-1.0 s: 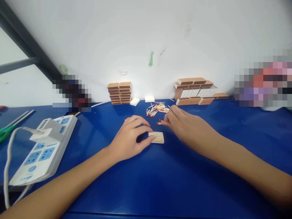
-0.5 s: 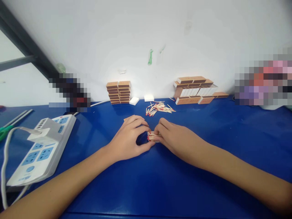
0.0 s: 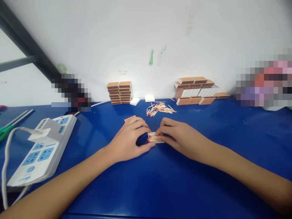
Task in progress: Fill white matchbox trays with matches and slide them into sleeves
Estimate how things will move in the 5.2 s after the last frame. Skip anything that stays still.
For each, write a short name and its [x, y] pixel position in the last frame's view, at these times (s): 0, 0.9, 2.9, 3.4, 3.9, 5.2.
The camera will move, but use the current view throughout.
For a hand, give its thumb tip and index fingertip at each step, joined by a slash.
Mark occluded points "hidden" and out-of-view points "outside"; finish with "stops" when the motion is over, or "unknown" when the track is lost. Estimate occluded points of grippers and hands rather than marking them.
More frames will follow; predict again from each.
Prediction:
left hand: [156, 143]/[154, 135] [154, 144]/[154, 135] [156, 147]/[154, 137] [156, 147]/[154, 137] [156, 146]/[155, 137] [146, 132]/[143, 134]

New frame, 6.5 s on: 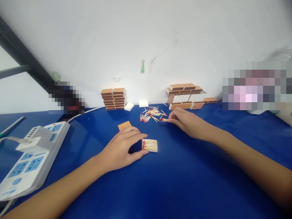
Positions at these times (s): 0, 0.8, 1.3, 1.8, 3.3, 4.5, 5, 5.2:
small bunch of red-tipped matches: [164, 120] [150, 143] [150, 142] [150, 142] [149, 143] hidden hidden hidden
red-tipped match: hidden hidden hidden hidden [164, 120] [163, 121] [149, 144] hidden
left hand: [147, 152]/[150, 136] [149, 151]/[149, 139] [149, 151]/[149, 140] [148, 150]/[149, 139] [149, 152]/[150, 141] [149, 152]/[148, 146] [148, 152]/[146, 142] [148, 152]/[149, 142]
right hand: [170, 119]/[171, 121] [156, 141]/[156, 142] [157, 141]/[161, 144] [157, 142]/[158, 145] [154, 142]/[154, 144] [168, 120]/[170, 122] [155, 142]/[156, 145] [160, 128]/[159, 129]

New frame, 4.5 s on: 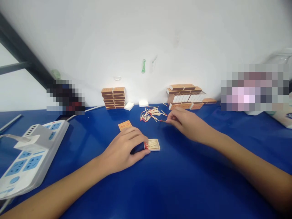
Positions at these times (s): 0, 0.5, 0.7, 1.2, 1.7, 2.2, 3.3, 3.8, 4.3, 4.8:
red-tipped match: [164, 121] [150, 143] hidden hidden hidden hidden hidden hidden hidden hidden
red-tipped match: hidden [160, 123] [159, 124] [156, 133] [150, 145] hidden hidden hidden hidden hidden
small bunch of red-tipped matches: hidden hidden hidden hidden hidden [156, 117] [148, 141] hidden hidden hidden
red-tipped match: hidden hidden hidden hidden hidden hidden [158, 123] [158, 123] [147, 141] hidden
left hand: [149, 151]/[149, 145] [148, 151]/[147, 141] [149, 151]/[149, 142] [150, 153]/[149, 145] [150, 153]/[149, 141] [152, 153]/[152, 139] [147, 148]/[148, 129] [149, 149]/[149, 145] [148, 148]/[144, 139] [147, 149]/[146, 139]
right hand: [168, 120]/[170, 122] [155, 142]/[156, 145] [161, 128]/[159, 128] [157, 130]/[159, 132] [155, 144]/[157, 145] [157, 120]/[160, 122] [151, 141]/[152, 144] [158, 126]/[161, 124] [151, 138]/[154, 141] [150, 121]/[152, 123]

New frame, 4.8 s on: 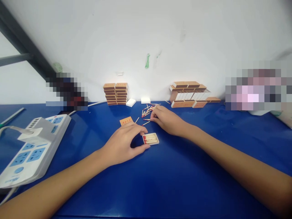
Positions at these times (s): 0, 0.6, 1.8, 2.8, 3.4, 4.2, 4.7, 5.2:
red-tipped match: [148, 119] [149, 137] hidden hidden hidden hidden hidden hidden
red-tipped match: [146, 123] [146, 123] [149, 138] hidden hidden hidden hidden hidden
small bunch of red-tipped matches: hidden hidden hidden [163, 111] [165, 111] [159, 124] [150, 139] hidden
left hand: [148, 145]/[147, 135] [147, 145]/[147, 135] [137, 127]/[134, 124] [149, 139]/[146, 141] [150, 147]/[153, 135] [149, 145]/[152, 133] stops
right hand: [151, 118]/[153, 120] [156, 136]/[158, 139] [152, 134]/[153, 138] [165, 113]/[169, 113] [167, 110]/[169, 113] [159, 126]/[160, 127] [153, 139]/[155, 141] [162, 124]/[166, 125]

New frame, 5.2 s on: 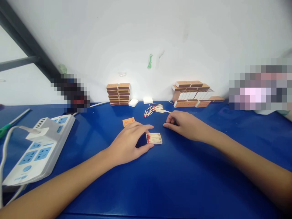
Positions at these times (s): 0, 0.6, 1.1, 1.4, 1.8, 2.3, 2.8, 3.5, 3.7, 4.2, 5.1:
white matchbox tray: [154, 139] [153, 137] [150, 132] [150, 132] [153, 130] [154, 124] [155, 123] [148, 122] hidden hidden hidden
orange matchbox sleeve: [129, 122] [129, 122] [129, 122] [129, 122] [138, 127] [142, 126] [140, 124] [147, 122] [137, 110] [112, 82] [113, 82]
red-tipped match: [165, 124] [156, 127] [150, 130] hidden hidden hidden hidden hidden hidden hidden hidden
left hand: [153, 145]/[154, 131] [151, 143]/[154, 125] [150, 137]/[149, 121] [147, 138]/[141, 113] [138, 133]/[138, 124] [141, 132]/[142, 124] [141, 131]/[139, 122] [149, 132]/[146, 122] [137, 118]/[133, 110] [111, 82]/[110, 82] [130, 98]/[127, 98]
right hand: [165, 124]/[169, 125] [158, 122]/[157, 126] [152, 128]/[153, 129] [156, 136]/[153, 130] [158, 135]/[155, 128] [158, 128]/[154, 121] [158, 125]/[157, 119] [151, 138]/[149, 112] [155, 125]/[151, 113] [155, 137]/[149, 137] [155, 137]/[149, 138]

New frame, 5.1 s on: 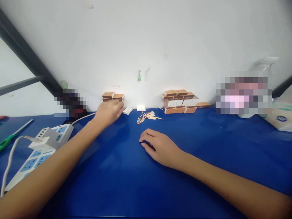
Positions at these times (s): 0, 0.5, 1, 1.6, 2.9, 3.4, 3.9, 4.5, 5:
white matchbox tray: [128, 111] [132, 125] [144, 143] [143, 142] stops
bunch of red-tipped matches: hidden hidden [150, 117] [151, 122] [145, 129] [144, 140] [144, 140] stops
left hand: [123, 107]/[122, 108] [128, 128]/[128, 130] [141, 149]/[146, 139] [140, 149]/[144, 135] [141, 147]/[142, 128] [141, 147]/[144, 140] [141, 148]/[144, 141] [140, 148]/[142, 132] [141, 147]/[142, 131]
right hand: [145, 143]/[140, 144] [156, 123]/[154, 124] [151, 118]/[153, 118] [152, 122]/[157, 124] [146, 130]/[150, 133] [149, 142]/[154, 139] [151, 133]/[153, 135] [148, 139]/[151, 143] [145, 136]/[147, 140]

